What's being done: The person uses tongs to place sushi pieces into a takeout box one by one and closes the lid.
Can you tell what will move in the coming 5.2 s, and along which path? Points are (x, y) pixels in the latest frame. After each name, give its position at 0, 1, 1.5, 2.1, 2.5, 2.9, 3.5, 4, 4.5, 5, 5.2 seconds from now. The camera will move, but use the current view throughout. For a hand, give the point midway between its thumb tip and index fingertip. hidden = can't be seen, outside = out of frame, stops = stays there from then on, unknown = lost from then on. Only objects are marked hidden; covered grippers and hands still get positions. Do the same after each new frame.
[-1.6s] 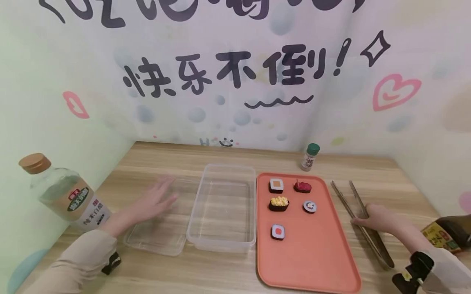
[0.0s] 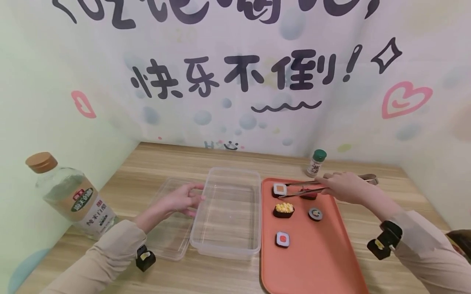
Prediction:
metal tongs: (328, 185) (313, 165) (261, 177) (272, 173) (330, 173) (360, 191) (359, 192) (351, 174) (298, 161) (267, 170) (268, 170)
square sushi roll with orange center: (280, 190) (257, 162) (222, 186) stops
red-topped gunkan sushi: (308, 194) (308, 194) (308, 194) (308, 194) (308, 194) (308, 194) (308, 192) (297, 174) (251, 174) (241, 190) (241, 190)
right hand: (318, 188) (297, 167) (257, 182) (264, 179) (317, 177) (349, 193) (348, 195) (342, 177) (290, 166) (269, 176) (270, 176)

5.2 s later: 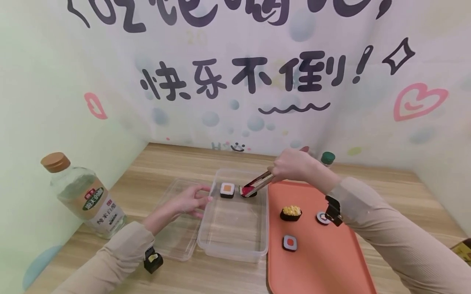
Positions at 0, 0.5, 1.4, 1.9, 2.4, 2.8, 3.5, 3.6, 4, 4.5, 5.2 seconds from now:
metal tongs: (275, 171) (308, 170) (339, 206) (343, 181) (282, 186) (258, 195) (327, 189) (342, 194) (378, 215) (382, 213) (332, 173)
yellow corn gunkan sushi: (291, 213) (291, 213) (290, 211) (286, 186) (236, 198) (220, 208) stops
round smiley-face sushi roll: (323, 218) (323, 218) (323, 218) (323, 218) (323, 218) (323, 218) (323, 218) (323, 218) (323, 218) (323, 213) (277, 179)
right hand: (277, 178) (298, 175) (334, 207) (335, 180) (275, 188) (255, 195) (317, 189) (334, 194) (370, 216) (379, 214) (325, 177)

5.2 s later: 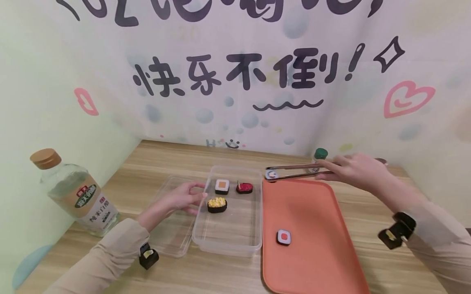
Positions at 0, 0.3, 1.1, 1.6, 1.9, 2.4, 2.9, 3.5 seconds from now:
metal tongs: (325, 168) (284, 174) (305, 176) (338, 222) (342, 222) (346, 209) (328, 187) (255, 215)
round smiley-face sushi roll: (272, 175) (244, 196) (241, 204) stops
square sushi roll with red center: (283, 237) (283, 237) (283, 237) (283, 237) (285, 235) (286, 216) (267, 193) (212, 232)
right hand: (318, 173) (280, 180) (297, 180) (329, 222) (330, 225) (334, 210) (315, 190) (250, 217)

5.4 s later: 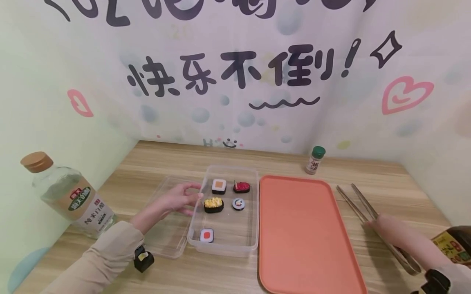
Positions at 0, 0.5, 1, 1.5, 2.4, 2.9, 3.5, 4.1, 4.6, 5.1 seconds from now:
clear plastic lid: (166, 217) (166, 217) (166, 217) (166, 217) (159, 216) (158, 216) (162, 185) (219, 160) (230, 172) (224, 201)
left hand: (202, 191) (202, 191) (200, 189) (181, 188) (141, 205) (139, 205) (136, 181) (189, 147) (199, 170) (200, 192)

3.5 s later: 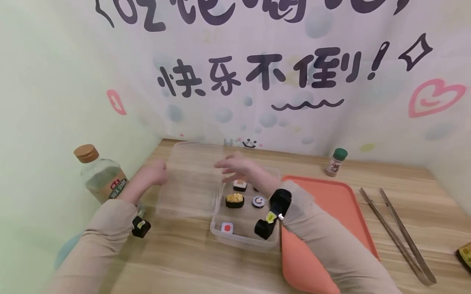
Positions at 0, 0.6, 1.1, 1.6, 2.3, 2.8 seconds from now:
clear plastic lid: (191, 180) (247, 158) (256, 170) (249, 198) stops
left hand: (165, 176) (216, 145) (224, 167) (224, 188) (228, 184) (230, 193)
right hand: (220, 162) (274, 147) (283, 167) (276, 191) (276, 178) (274, 192)

